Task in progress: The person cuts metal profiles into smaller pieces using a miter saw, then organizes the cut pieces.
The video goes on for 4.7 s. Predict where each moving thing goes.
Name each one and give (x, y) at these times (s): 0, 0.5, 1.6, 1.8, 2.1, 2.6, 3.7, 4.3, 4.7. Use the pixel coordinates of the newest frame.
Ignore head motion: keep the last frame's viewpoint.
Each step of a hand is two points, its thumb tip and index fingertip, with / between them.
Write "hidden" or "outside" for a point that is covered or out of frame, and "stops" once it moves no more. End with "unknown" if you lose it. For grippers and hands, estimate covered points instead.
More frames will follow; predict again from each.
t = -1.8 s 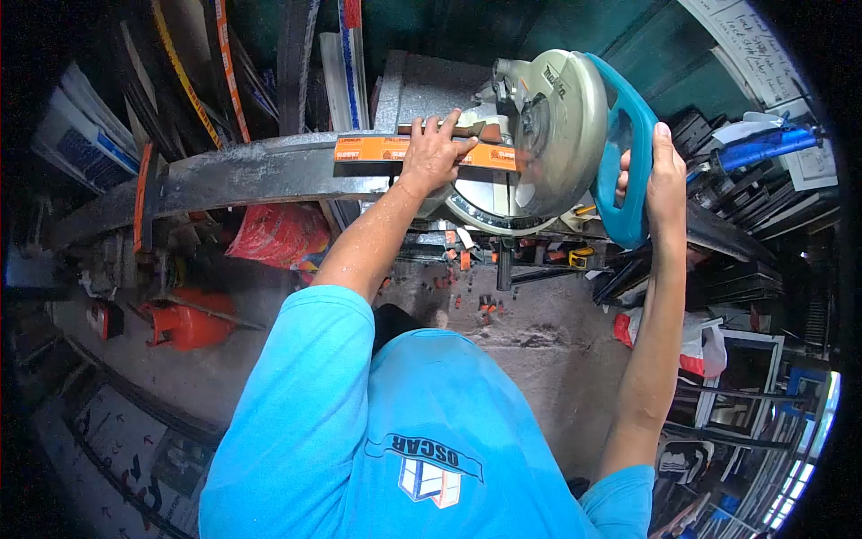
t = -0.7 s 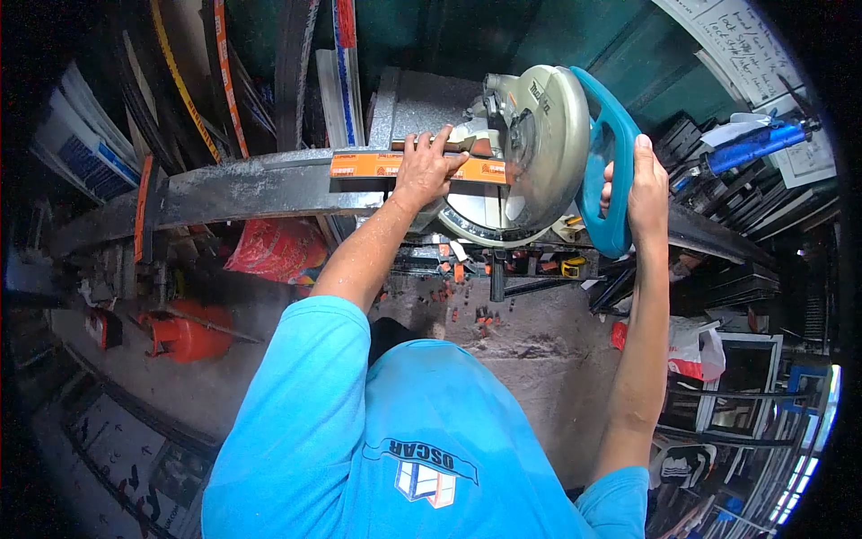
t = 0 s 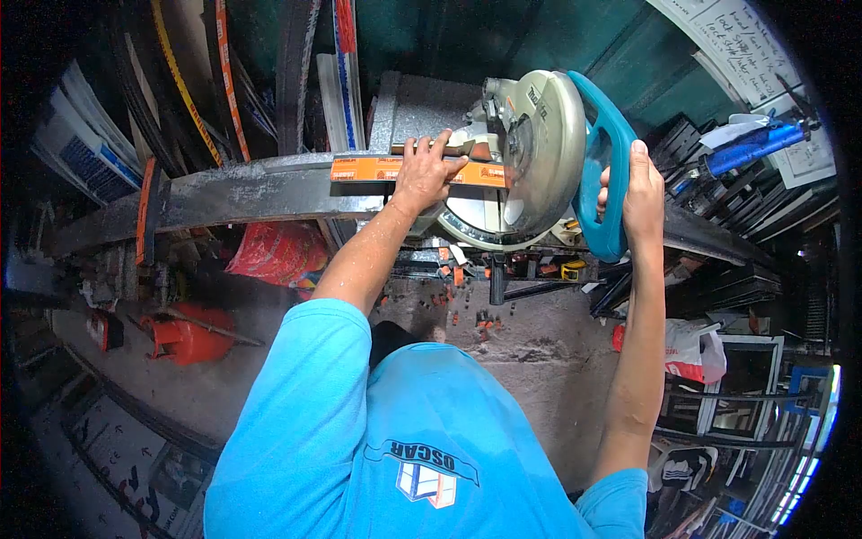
dark metal profile with orange label: (418, 172) (418, 174) (420, 175) (418, 179) (407, 190) (329, 166) (417, 171) (430, 169) (434, 170)
miter saw head with teal handle: (555, 155) (555, 155) (567, 136) (578, 117) (580, 108) (590, 119) (599, 125) (592, 122) (561, 106)
left hand: (444, 183)/(467, 161) (445, 182)/(468, 160) (450, 184)/(469, 160) (446, 184)/(463, 164) (396, 202)/(406, 173) (289, 118)/(316, 118) (424, 190)/(447, 159) (430, 183)/(453, 155) (430, 182)/(453, 155)
right hand: (641, 141)/(613, 163) (641, 143)/(612, 163) (650, 93)/(619, 134) (654, 50)/(632, 97) (645, 24)/(627, 62) (652, 37)/(626, 66) (667, 43)/(638, 65) (668, 51)/(640, 58) (618, 36)/(612, 27)

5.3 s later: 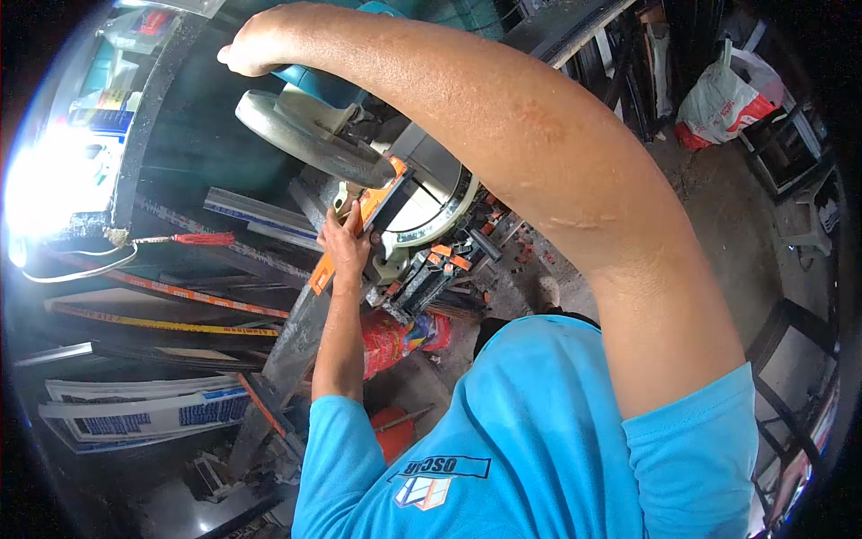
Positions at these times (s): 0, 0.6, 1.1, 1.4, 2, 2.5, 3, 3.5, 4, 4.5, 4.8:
miter saw head with teal handle: (318, 119) (317, 119) (318, 119) (318, 120) (317, 118) (317, 119) (318, 118) (320, 119) (335, 128) (343, 131) (342, 132)
right hand: (232, 60)/(239, 45) (224, 53)/(251, 45) (219, 57)/(252, 48) (221, 54)/(250, 48) (220, 53)/(247, 49) (231, 53)/(246, 44) (224, 59)/(228, 64) (236, 67)/(235, 70) (263, 68)/(276, 68) (301, 87)/(283, 75) (258, 65)/(305, 89)

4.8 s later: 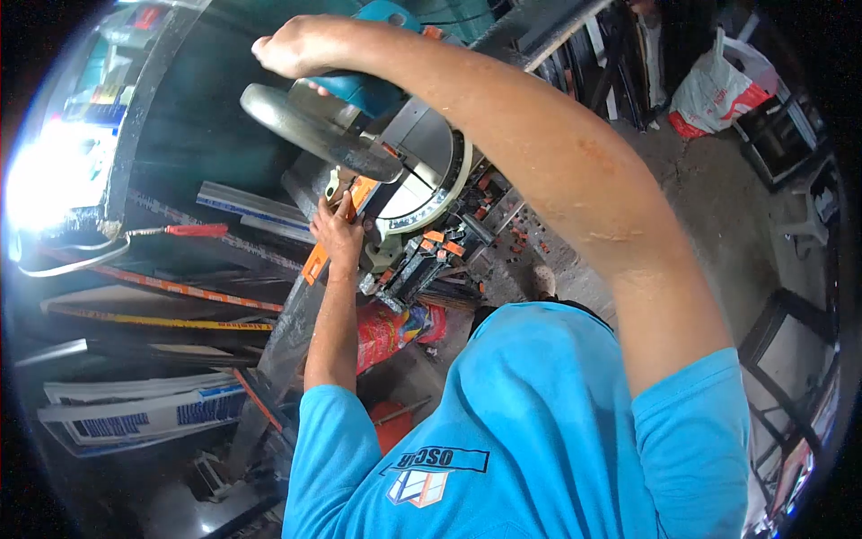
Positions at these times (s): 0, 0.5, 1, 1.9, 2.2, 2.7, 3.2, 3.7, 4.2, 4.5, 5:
miter saw head with teal handle: (330, 115) (323, 137) (323, 137) (333, 143) (326, 149) stops
right hand: (248, 51)/(294, 74) (266, 68)/(312, 85) (281, 52)/(334, 86) (309, 60)/(350, 89) (299, 62)/(347, 100) (306, 61)/(350, 96) (307, 63)/(348, 95) (316, 65)/(352, 91) unknown

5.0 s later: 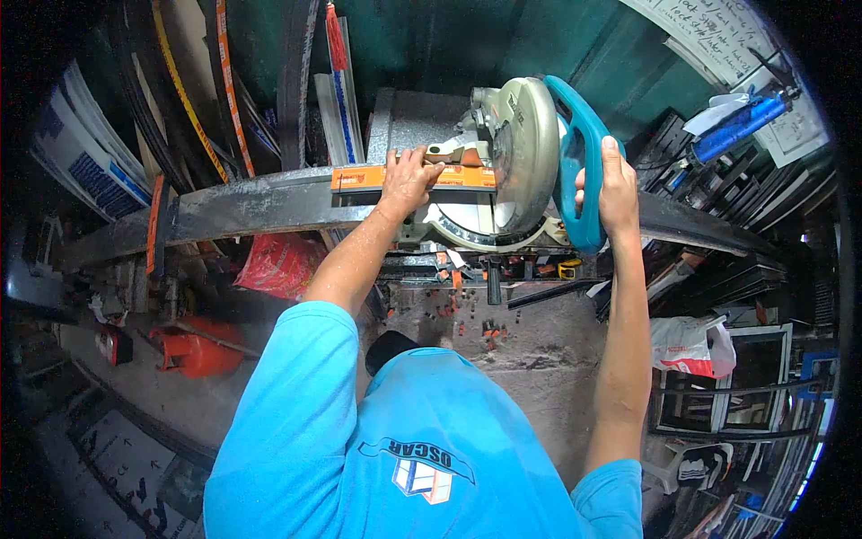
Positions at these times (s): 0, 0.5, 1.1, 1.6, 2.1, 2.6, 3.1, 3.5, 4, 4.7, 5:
dark metal profile with orange label: (414, 182) (415, 181) (368, 219) (370, 236) (426, 255) (491, 296) (503, 292) (508, 297) (510, 299) (507, 285) (507, 286)
miter saw head with teal handle: (536, 158) (548, 127) (549, 114) (535, 93) (539, 105) (546, 101) (550, 93) (557, 115) (560, 123) (558, 119) (562, 135)
left hand: (422, 189)/(444, 165) (423, 192)/(443, 166) (369, 229)/(388, 199) (371, 239)/(363, 211) (433, 243)/(428, 237) (494, 266)/(485, 272) (506, 267)/(499, 274) (514, 273)/(505, 283) (521, 281)/(509, 284) (512, 263)/(503, 273) (513, 267)/(503, 277)
right hand: (613, 137)/(587, 164) (616, 64)/(591, 114) (563, 74)/(578, 71) (556, 88)/(562, 40) (556, 158)/(560, 63) (560, 104)/(565, 45) (554, 53)/(569, 42) (568, 85)/(609, 57) (568, 95)/(613, 57) (570, 74)/(600, 49) (569, 91)/(600, 71)

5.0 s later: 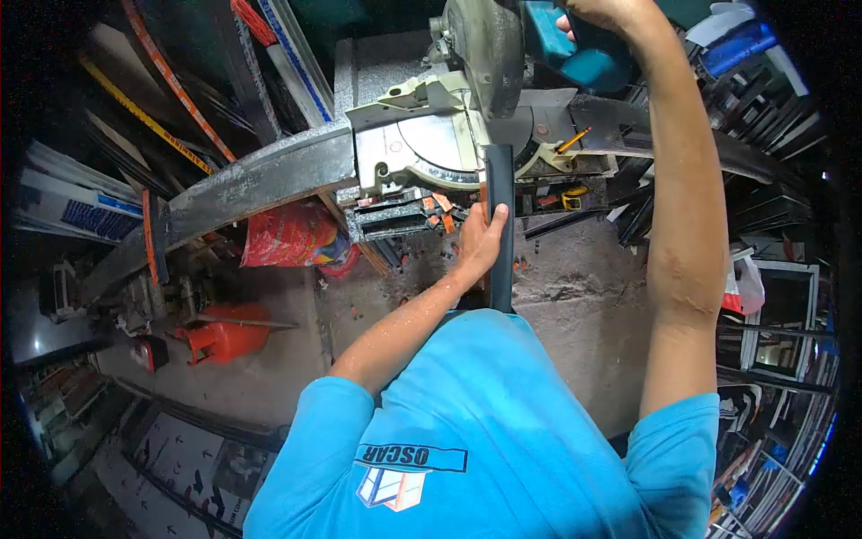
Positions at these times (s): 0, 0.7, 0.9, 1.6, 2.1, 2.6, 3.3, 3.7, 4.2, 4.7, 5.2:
miter saw head with teal handle: (512, 46) (515, 44) (520, 49) (533, 67) (531, 72) (534, 74) (532, 77) (531, 79) (531, 81) (531, 73) (520, 37)
right hand: outside (513, 10)/outside (517, 13)/outside (519, 40)/outside (521, 44)/outside (521, 50)/outside (523, 55)/outside (521, 60)/outside (523, 66)/outside (524, 50)/outside (506, 8)/outside

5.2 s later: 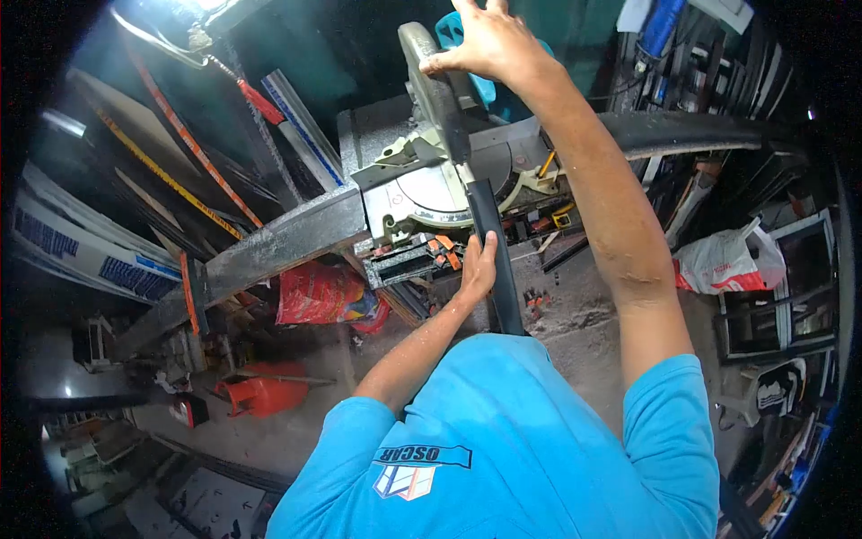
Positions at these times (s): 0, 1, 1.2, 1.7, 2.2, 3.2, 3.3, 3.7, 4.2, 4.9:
miter saw head with teal handle: (453, 86) (438, 90) (438, 89) (440, 88) (458, 106) (446, 103) (446, 92) (447, 82) (445, 70) (451, 79)
left hand: (490, 230)/(492, 242) (503, 240)/(499, 243) (501, 241)/(500, 243) (496, 241)/(494, 236) (504, 240)/(495, 239) (504, 245)/(496, 242) (507, 245)/(499, 241) (499, 240)/(498, 246) (495, 234)/(491, 240) (494, 233)/(494, 241)
right hand: (432, 68)/(462, 2) (453, 107)/(419, 54) (456, 102)/(429, 14) (435, 60)/outside (436, 55)/outside (440, 73)/outside (440, 74)/(456, 21) (439, 66)/outside (435, 60)/(451, 10) (435, 61)/(467, 8)

